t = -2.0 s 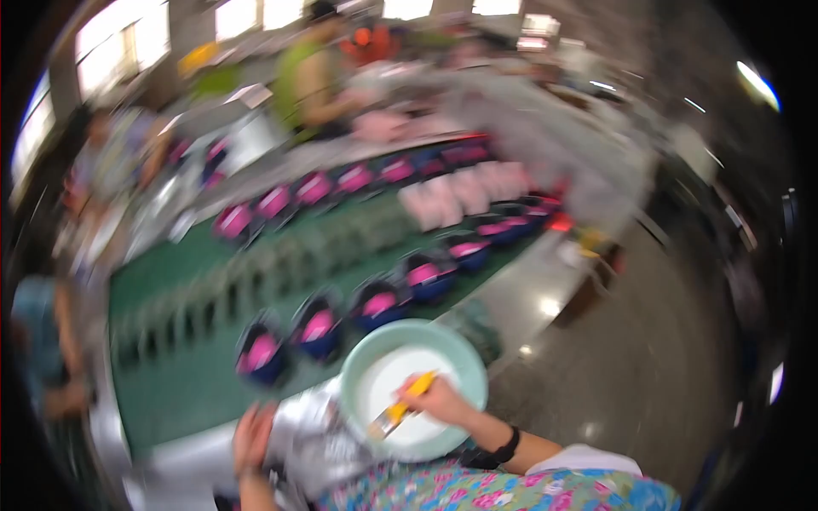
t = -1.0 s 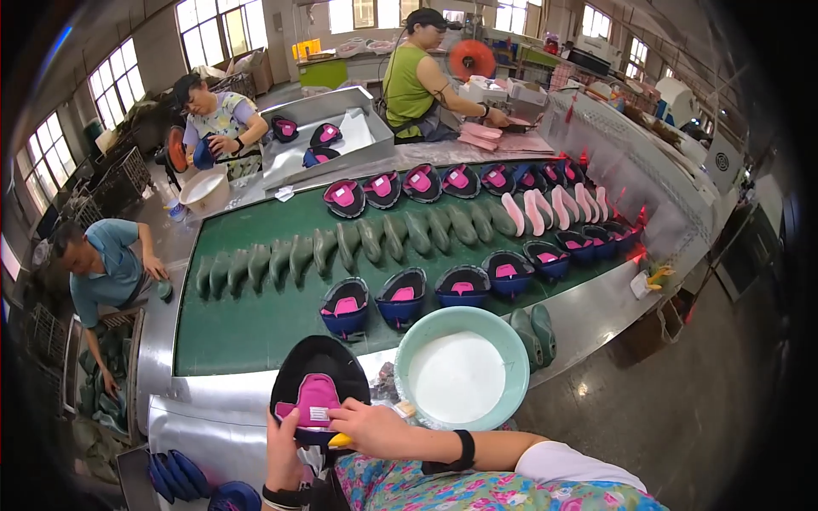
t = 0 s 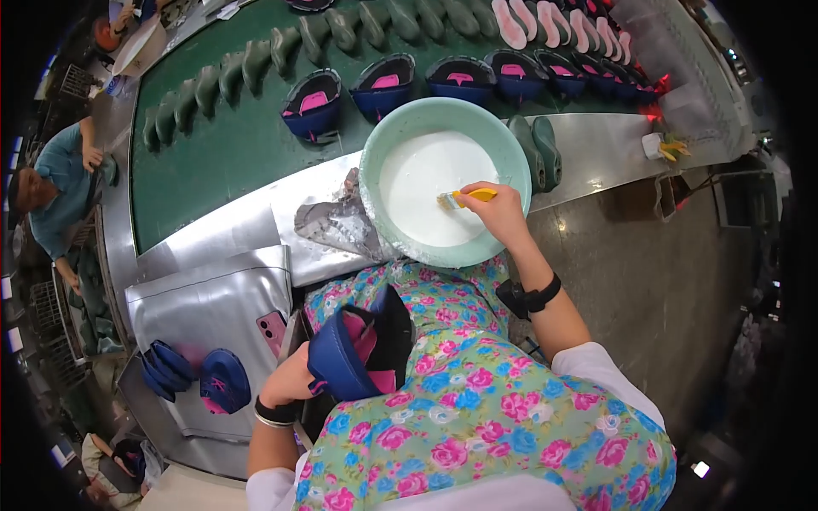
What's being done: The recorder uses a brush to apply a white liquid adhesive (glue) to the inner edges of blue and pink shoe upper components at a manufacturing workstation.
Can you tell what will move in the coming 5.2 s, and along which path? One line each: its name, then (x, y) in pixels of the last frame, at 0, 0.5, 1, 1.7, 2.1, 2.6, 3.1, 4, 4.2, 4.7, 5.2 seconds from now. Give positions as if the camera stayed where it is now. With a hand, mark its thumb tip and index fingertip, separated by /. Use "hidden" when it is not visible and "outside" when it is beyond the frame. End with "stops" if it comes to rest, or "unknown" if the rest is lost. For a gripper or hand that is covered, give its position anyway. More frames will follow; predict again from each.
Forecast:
yellow-handled glue brush: (468, 197) (418, 204) (424, 231) (399, 176) (416, 197) (291, 216) (417, 187) (358, 188) (322, 189) (290, 229) (267, 253)
blue and pink shoe upper: (362, 345) (358, 268) (336, 249) (316, 256) (288, 253) (309, 284) (233, 168) (258, 121) stops
left hand: (343, 376)/(351, 343) (337, 304)/(326, 270) (317, 285)/(296, 245) (280, 266)/(284, 243) (257, 261)/(261, 240) (288, 267)/(297, 266) (226, 194)/(219, 178) (186, 372)/(181, 360) (189, 232)/(189, 210) (206, 239)/(217, 210) (185, 280)/(200, 252)
right hand: (463, 196)/(466, 195) (433, 214)/(428, 194) (418, 221)/(428, 231) (395, 178)/(404, 175) (408, 192)/(414, 191) (292, 228)/(288, 215) (421, 170)/(423, 179) (342, 189)/(335, 197) (309, 199)/(317, 197) (276, 237)/(297, 241) (204, 323)/(184, 294)

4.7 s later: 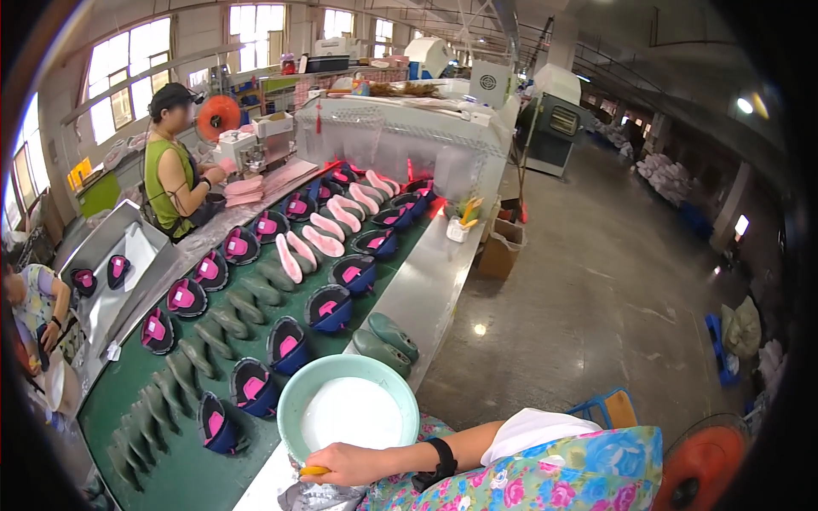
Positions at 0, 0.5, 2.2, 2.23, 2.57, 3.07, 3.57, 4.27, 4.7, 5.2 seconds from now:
yellow-handled glue brush: (311, 471) (310, 493) (358, 422) (358, 424) (357, 430) (317, 466) (350, 494) outside (315, 487) (321, 464)
blue and pink shoe upper: hidden hidden outside outside outside outside outside outside outside (204, 451)
left hand: (258, 510)/(249, 491) outside outside outside outside outside outside outside outside (223, 485)/(213, 484)
right hand: (307, 480)/(321, 477) outside (360, 426)/(359, 420) (361, 427)/(360, 420) (356, 437)/(353, 430) (323, 464)/(320, 457) (340, 495)/(351, 489) outside (307, 482)/(317, 479) (313, 454)/(319, 454)

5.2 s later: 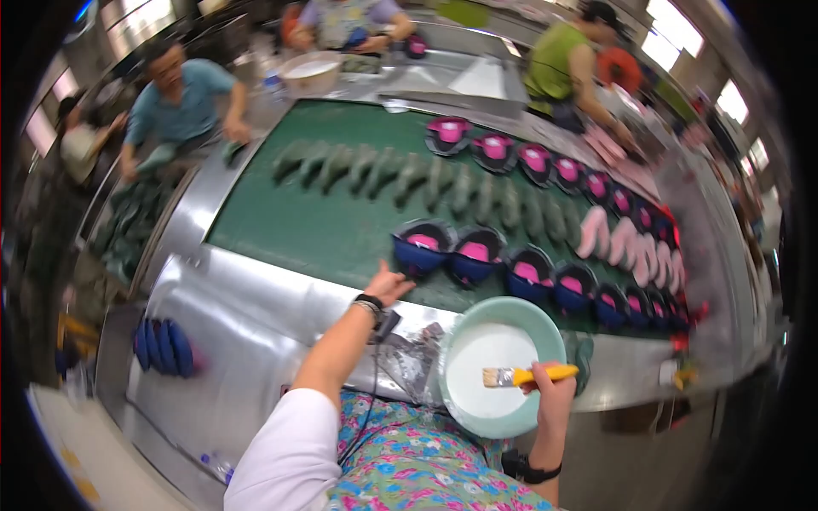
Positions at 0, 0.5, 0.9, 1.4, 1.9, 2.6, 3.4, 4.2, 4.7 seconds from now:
yellow-handled glue brush: (528, 376) (496, 355) (442, 345) (415, 335) (447, 334) (314, 324) (352, 314) (564, 401) (527, 391)
blue and pink shoe upper: hidden (161, 341) (167, 345) (148, 332) (191, 294) (299, 302) (320, 276) (436, 410) (434, 471)
blue and pink shoe upper: hidden hidden hidden hidden (209, 338) (295, 345) (289, 322) (295, 317) (298, 313)
blue and pink shoe upper: hidden hidden hidden hidden (203, 348) (282, 355) (259, 322) stops
blue and pink shoe upper: hidden hidden hidden hidden (194, 354) (270, 360) (245, 330) (242, 336) (241, 339)
left hand: (403, 276)/(388, 262) (188, 329)/(161, 320) (193, 366)/(151, 352) (149, 349)/(118, 332) (178, 299)/(179, 284) (277, 315)/(271, 293) (294, 335)/(289, 309) (404, 415)/(404, 381) (380, 485)/(394, 457)
right hand: (538, 366)/(537, 370) (501, 315)/(489, 339) (429, 306)/(429, 326) (398, 298)/(405, 320) (442, 302)/(440, 321) (306, 338)/(311, 320) (330, 320)/(331, 313) (558, 394)/(554, 387) (526, 392)/(529, 388)

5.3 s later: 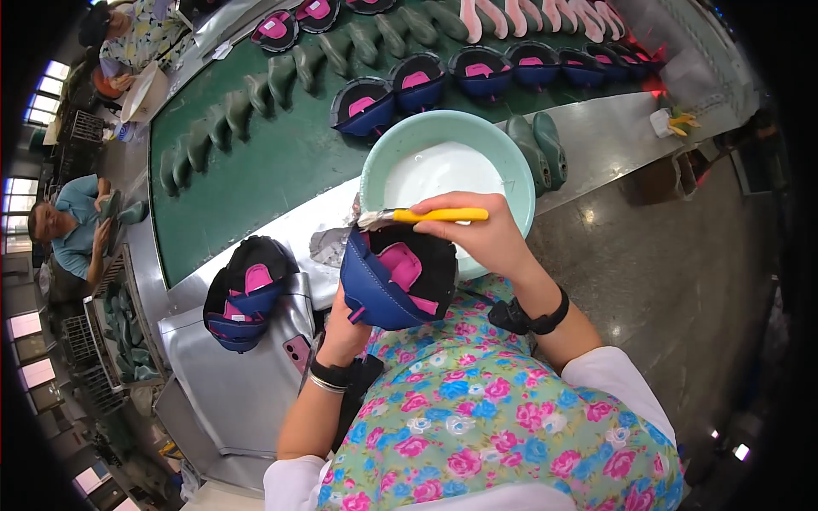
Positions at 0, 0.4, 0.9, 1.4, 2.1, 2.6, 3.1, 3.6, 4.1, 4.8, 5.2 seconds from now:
yellow-handled glue brush: (422, 216) (459, 231) (454, 218) (327, 273) (413, 202) (407, 197) (255, 295) (327, 264) (481, 202) (481, 196) (428, 206)
blue and pink shoe upper: (397, 272) (368, 251) (353, 245) (369, 286) (379, 278) (337, 127) stops
blue and pink shoe upper: (261, 275) (261, 275) (261, 275) (261, 275) (261, 275) (261, 275) (263, 279) (272, 205) (373, 291) (391, 297) (392, 272)
blue and pink shoe upper: (235, 310) (235, 310) (235, 310) (235, 310) (235, 310) (235, 310) (231, 307) hidden hidden (221, 303) (221, 303)
left hand: (375, 296)/(364, 261) (348, 285)/(335, 253) (325, 279)/(319, 256) (334, 279)/(347, 255) (322, 273)/(333, 260) (301, 186)/(292, 176) (226, 314)/(220, 301) (321, 263)/(311, 238) (390, 296)/(387, 266) (363, 342)/(365, 315) (371, 307)/(363, 275)
right hand: (433, 227)/(427, 211) (452, 224)/(461, 229) (447, 212)/(456, 215) (343, 281)/(324, 267) (405, 192)/(417, 201) (407, 169)/(409, 183) (264, 304)/(259, 292) (276, 319)/(268, 284) (459, 189)/(469, 195) (475, 200)/(477, 192) (439, 205)/(439, 197)

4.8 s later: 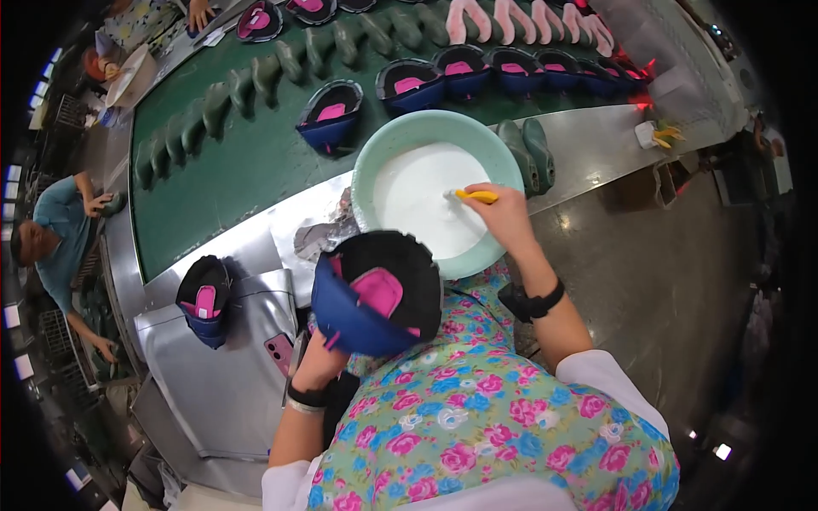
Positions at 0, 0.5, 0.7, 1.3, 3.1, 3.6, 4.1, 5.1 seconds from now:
yellow-handled glue brush: (473, 195) (425, 204) (449, 239) (432, 195) (308, 216) (299, 255) (296, 251) (353, 239)
blue and pink shoe upper: (377, 294) (379, 269) (352, 253) (330, 253) (292, 137) stops
blue and pink shoe upper: (204, 295) (204, 295) (204, 295) (204, 295) hidden hidden (213, 231) (251, 286)
left hand: (350, 340)/(353, 312) (359, 304)/(352, 272) (337, 295)/(328, 271) (297, 277)/(303, 261) (198, 306)/(181, 310) (197, 305)/(191, 306) (187, 294)/(192, 291) (239, 304)/(241, 280)
right hand: (467, 200)/(469, 192) (437, 204)/(436, 195) (443, 233)/(452, 238) (420, 197)/(425, 192) (299, 220)/(312, 223) (230, 301)/(230, 291) (239, 303)/(241, 291) (333, 249)/(329, 239)

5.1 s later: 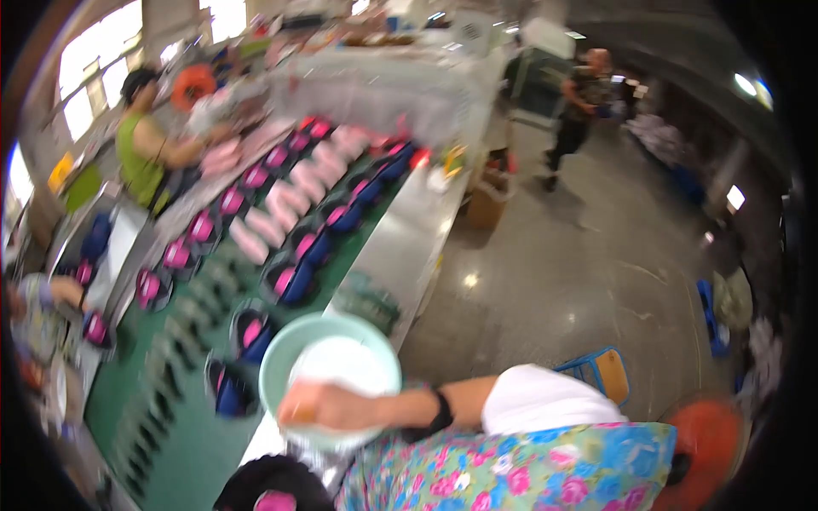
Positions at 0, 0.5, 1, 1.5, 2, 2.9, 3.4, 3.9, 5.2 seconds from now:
yellow-handled glue brush: (303, 413) (344, 374) (310, 409) (334, 410) (326, 412) (293, 430) (301, 392) (297, 428) (286, 472)
blue and pink shoe upper: (272, 487) outside (322, 458) (292, 456) (277, 464) (324, 479) (215, 456) (211, 425) (211, 425)
left hand: (277, 510)/(266, 496) outside (319, 480)/(299, 460) (296, 483)/(284, 473) (278, 483)/(269, 476) (302, 488)/(311, 488) (215, 475)/(214, 462) outside outside
right hand: (297, 425)/(291, 423) (343, 378)/(345, 372) (319, 410)/(309, 403) (325, 409)/(337, 409) (320, 410)/(327, 406) (288, 430)/(295, 428) (286, 374)/(297, 382) (270, 406)/(286, 417) (284, 490)/(282, 484)

